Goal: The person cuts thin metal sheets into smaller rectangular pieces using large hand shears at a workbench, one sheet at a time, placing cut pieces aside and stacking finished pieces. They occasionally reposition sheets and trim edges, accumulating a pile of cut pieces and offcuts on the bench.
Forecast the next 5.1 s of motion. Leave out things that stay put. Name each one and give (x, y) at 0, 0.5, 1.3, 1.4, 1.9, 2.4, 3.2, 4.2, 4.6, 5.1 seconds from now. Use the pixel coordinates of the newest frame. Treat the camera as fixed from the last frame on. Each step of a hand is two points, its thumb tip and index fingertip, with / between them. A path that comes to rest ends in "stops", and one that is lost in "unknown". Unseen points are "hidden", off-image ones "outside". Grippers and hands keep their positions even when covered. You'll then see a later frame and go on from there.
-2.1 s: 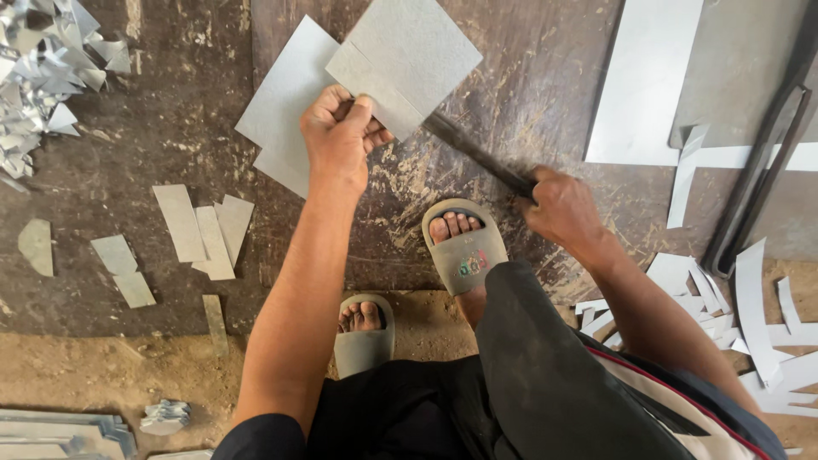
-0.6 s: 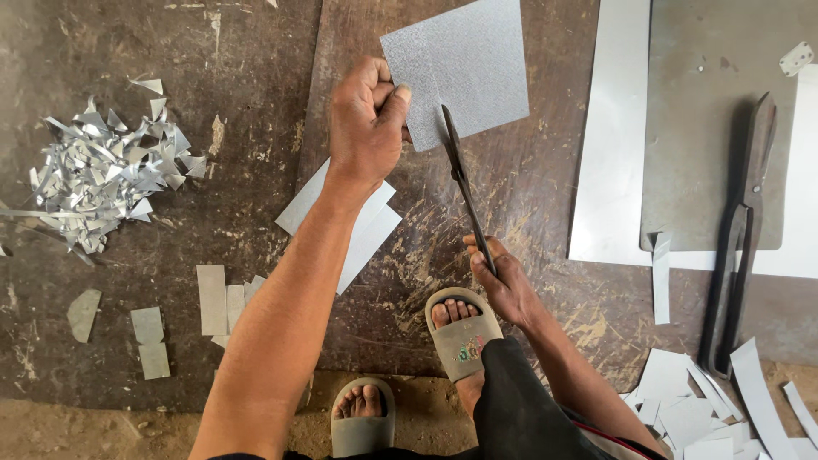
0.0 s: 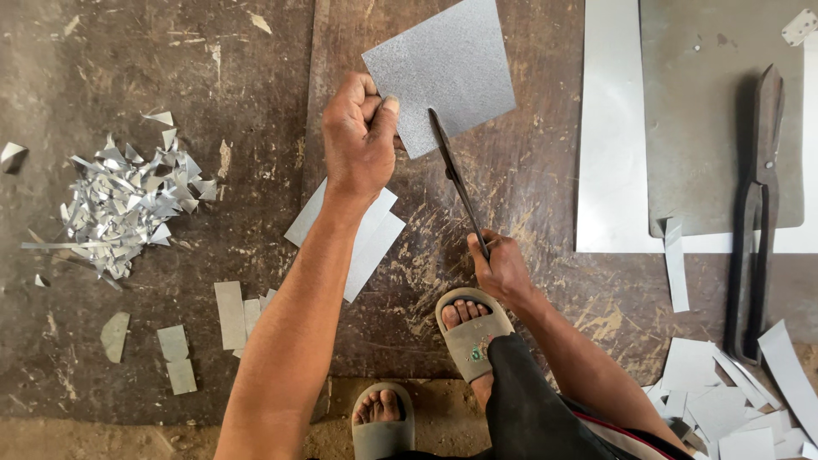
dark hand shears: (459, 185) (461, 191) (456, 189) (454, 192) (473, 245) (478, 267) stops
small stack of squarish metal sheets: (442, 74) (455, 102) (461, 138) (463, 146) (456, 136) (461, 158) (469, 197) (482, 205) (482, 194) (480, 196)
rectangular metal template strip: (403, 98) (421, 124) (427, 168) (430, 177) (305, 252) (208, 338) (367, 285) (465, 204) (473, 199) (470, 197)
narrow cut metal strip: hidden hidden hidden hidden (306, 259) (226, 344) (241, 329) stops
left hand: (392, 100)/(380, 108) (410, 127)/(399, 134) (416, 166)/(415, 166) (421, 172)/(413, 178) (306, 246)/(311, 231) (208, 335)/(206, 343) (351, 283)/(347, 262) (454, 205)/(453, 197) (458, 200)/(457, 193) (457, 197)/(455, 188)
right hand: (473, 239)/(477, 252) (472, 241)/(473, 254) (469, 243)/(463, 249) (468, 245)/(468, 254) (492, 286)/(517, 289) unknown

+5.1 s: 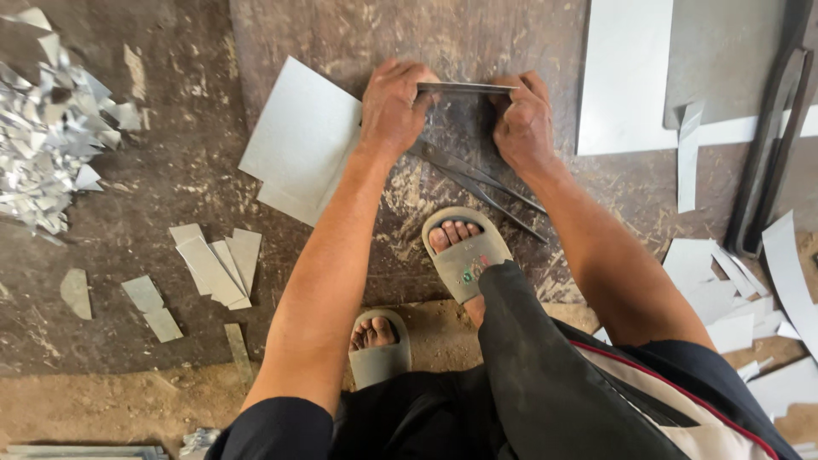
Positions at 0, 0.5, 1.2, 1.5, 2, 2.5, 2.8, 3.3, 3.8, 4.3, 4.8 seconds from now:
dark hand shears: (470, 181) (470, 181) (487, 193) (507, 198) (460, 117) (453, 93) (450, 91) (447, 94) (445, 94) (439, 84) (446, 109)
small stack of squarish metal sheets: (465, 87) (451, 80) (356, 84) (357, 57) outside outside outside outside (415, 26) (442, 32) (424, 36)
rectangular metal template strip: (454, 91) (427, 108) (342, 108) (339, 88) outside outside outside (375, 5) (394, 49) (410, 74) (368, 85)
left hand: (437, 92)/(434, 79) (428, 109)/(429, 113) (339, 105)/(341, 106) (342, 77)/(335, 95) outside outside outside/(337, 0) (376, 5)/(354, 33) (387, 44)/(369, 66) (399, 65)/(405, 62) (361, 85)/(358, 93)
right hand: (506, 109)/(503, 112) (454, 140)/(453, 135) (512, 235)/(527, 235) (531, 228)/(563, 251) (487, 181)/(480, 170) (473, 159)/(471, 165) (467, 151)/(471, 169) (465, 157)/(465, 171) (459, 158)/(456, 171) (454, 152)/(458, 171) (451, 154)/(478, 178)

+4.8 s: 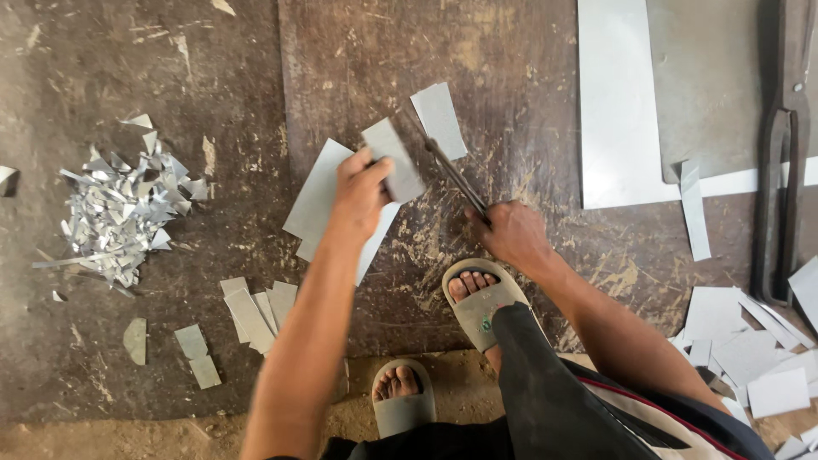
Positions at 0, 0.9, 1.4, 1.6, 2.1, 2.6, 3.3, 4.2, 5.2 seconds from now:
dark hand shears: (458, 179) (400, 232) (400, 232) (400, 232) (400, 232) (400, 232) (400, 232) (400, 232) (466, 235)
small stack of squarish metal sheets: (440, 120) (449, 137) (412, 246) (444, 253) (483, 171) (477, 148) (467, 160) (454, 152) (398, 182)
rectangular metal template strip: (394, 160) (232, 331) (349, 275) (448, 263) (492, 175) (482, 147) (467, 162) (453, 155) (398, 184)
narrow cut metal strip: (396, 162) (243, 333) (248, 324) stops
left hand: (388, 161)/(385, 167) (222, 337)/(218, 334) (351, 278)/(348, 274) (432, 254)/(425, 244) (494, 173)/(471, 160) (455, 143)/(464, 130) (446, 166)/(452, 155) (439, 164)/(429, 138) (393, 186)/(394, 192)
right hand: (468, 214)/(494, 235) (462, 154)/(468, 132) (445, 250)/(442, 236) (469, 244)/(453, 231) (497, 193)/(498, 189) (502, 150)/(507, 156) (476, 192)/(487, 171) (490, 173)/(484, 169) (502, 258)/(515, 250)

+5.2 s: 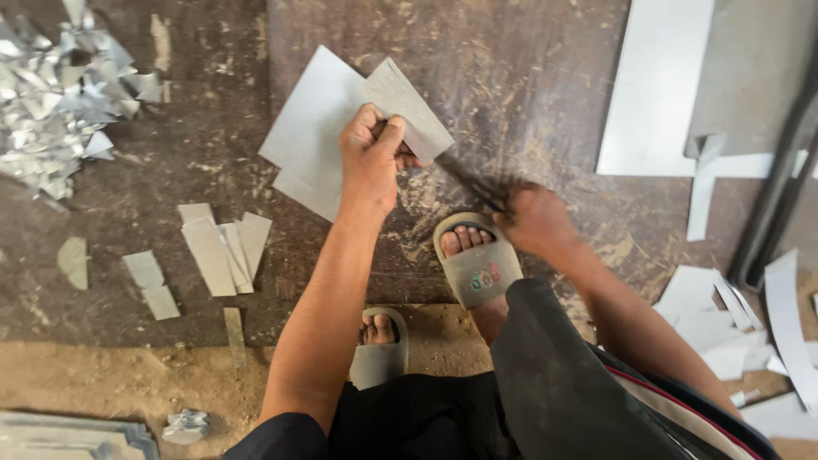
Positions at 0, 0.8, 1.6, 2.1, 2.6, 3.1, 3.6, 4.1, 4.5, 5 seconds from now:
dark hand shears: (479, 188) (496, 158) (485, 122) (484, 113) (488, 119) (491, 124) (494, 127) (495, 121) (492, 154) (522, 183)
small stack of squarish metal sheets: (409, 111) (397, 56) outside outside (439, 22) (453, 61) (462, 93) (449, 82) (437, 139) (428, 123)
rectangular metal template strip: (404, 115) (393, 60) outside outside (435, 24) (451, 62) (463, 93) (449, 82) (437, 139) (428, 123)
thin curled metal sliver: hidden hidden hidden hidden hidden hidden hidden hidden (461, 145) (472, 118)
left hand: (398, 116)/(398, 124) (389, 62)/(389, 63) (410, 1)/(392, 22) outside/(401, 16) (431, 33)/(423, 48) (444, 64)/(432, 82) (455, 91)/(448, 104) (441, 78)/(451, 74) (420, 136)/(429, 137) (413, 126)/(428, 116)
right hand: (500, 215)/(515, 208) (527, 221)/(528, 217) (497, 187)/(491, 173) (493, 174)/(500, 192) (495, 177)/(497, 193) (496, 183)/(493, 193) (494, 175)/(491, 190) (497, 173)/(507, 202) (490, 208)/(502, 216) (534, 218)/(553, 219)

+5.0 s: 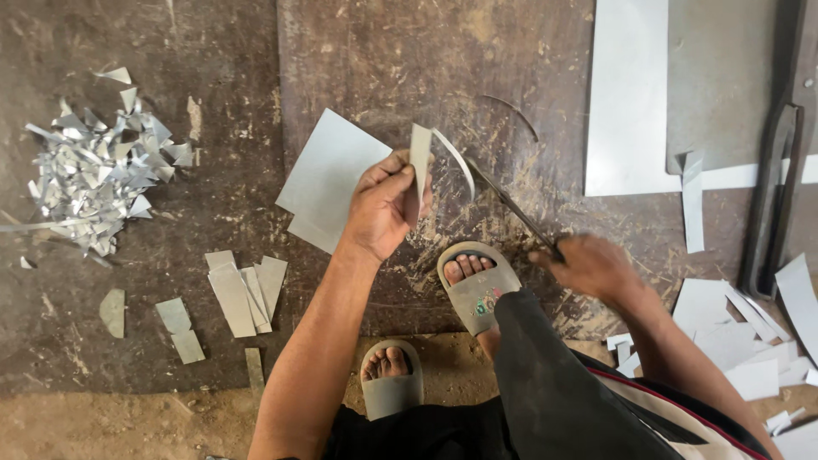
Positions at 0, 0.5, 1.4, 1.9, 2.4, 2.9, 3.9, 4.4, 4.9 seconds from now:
dark hand shears: (516, 212) (490, 233) stops
small stack of squarish metal sheets: (421, 166) (452, 172) (323, 331) (304, 305) (232, 295) stops
rectangular metal template strip: (421, 166) (454, 172) (320, 333) (297, 308) (217, 294) (387, 259) (468, 215) (466, 148) (458, 137)
pair of large rectangular metal sheets: (332, 176) (332, 176) (332, 176) (332, 176) (332, 176) (332, 176) (374, 209) (457, 164) (475, 123)
thin curled metal sliver: (514, 110) (514, 110) (499, 99) hidden hidden hidden hidden hidden hidden
thin curled metal sliver: (459, 158) (488, 168) (511, 96) hidden hidden hidden hidden hidden hidden
left hand: (407, 169)/(420, 160) (435, 182)/(439, 170) (309, 334)/(316, 329) (291, 305)/(287, 301) (212, 294)/(208, 293) (369, 250)/(364, 242) (357, 215)/(337, 202) (456, 175)/(413, 119) (454, 143)/(443, 121)
right hand: (532, 244)/(552, 244) (498, 183)/(501, 185) (500, 112)/(515, 113) (360, 161)/(363, 141) (506, 204)/(505, 209) (401, 268)/(401, 256) (480, 242)/(484, 224) (478, 185)/(478, 173) (512, 146)/(506, 138)

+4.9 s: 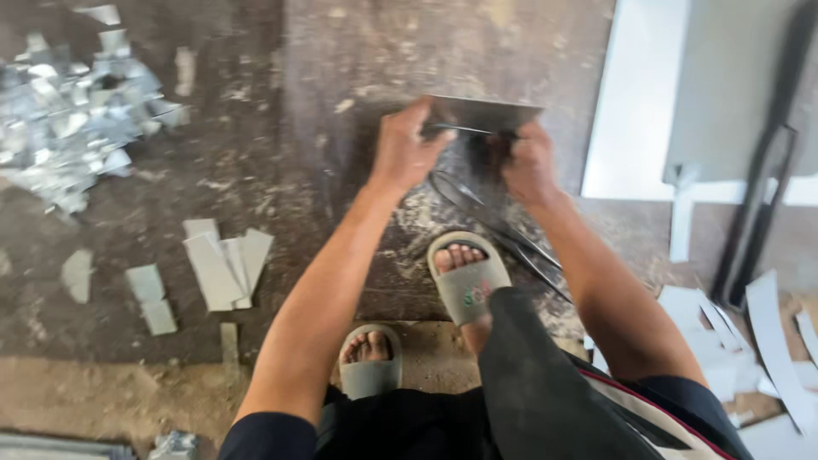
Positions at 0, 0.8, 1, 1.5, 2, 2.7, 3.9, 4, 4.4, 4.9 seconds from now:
rectangular metal template strip: (460, 128) (455, 140) (462, 136) (450, 140) (448, 164) (456, 166) (449, 176) (449, 179) (458, 171) (473, 197)
pair of large rectangular metal sheets: (479, 115) (477, 138) (478, 131) (504, 99) (507, 136) (506, 129) (503, 142) (497, 146) (512, 136) (518, 199)
left hand: (457, 133)/(448, 109) (433, 142)/(432, 138) (436, 142)/(432, 136) (453, 146)/(456, 141) (447, 165)/(451, 162) (455, 164)/(453, 154) (443, 174)/(424, 135) (445, 174)/(423, 135) (454, 171)/(452, 166) (463, 195)/(459, 180)
right hand: (513, 143)/(508, 134) (501, 149)/(491, 142) (498, 149)/(493, 149) (471, 169)/(476, 181) (511, 173)/(511, 189) (489, 191)/(487, 183) (483, 210)/(483, 204) (483, 208)/(482, 202) (489, 203)/(488, 203) (514, 197)/(533, 185)

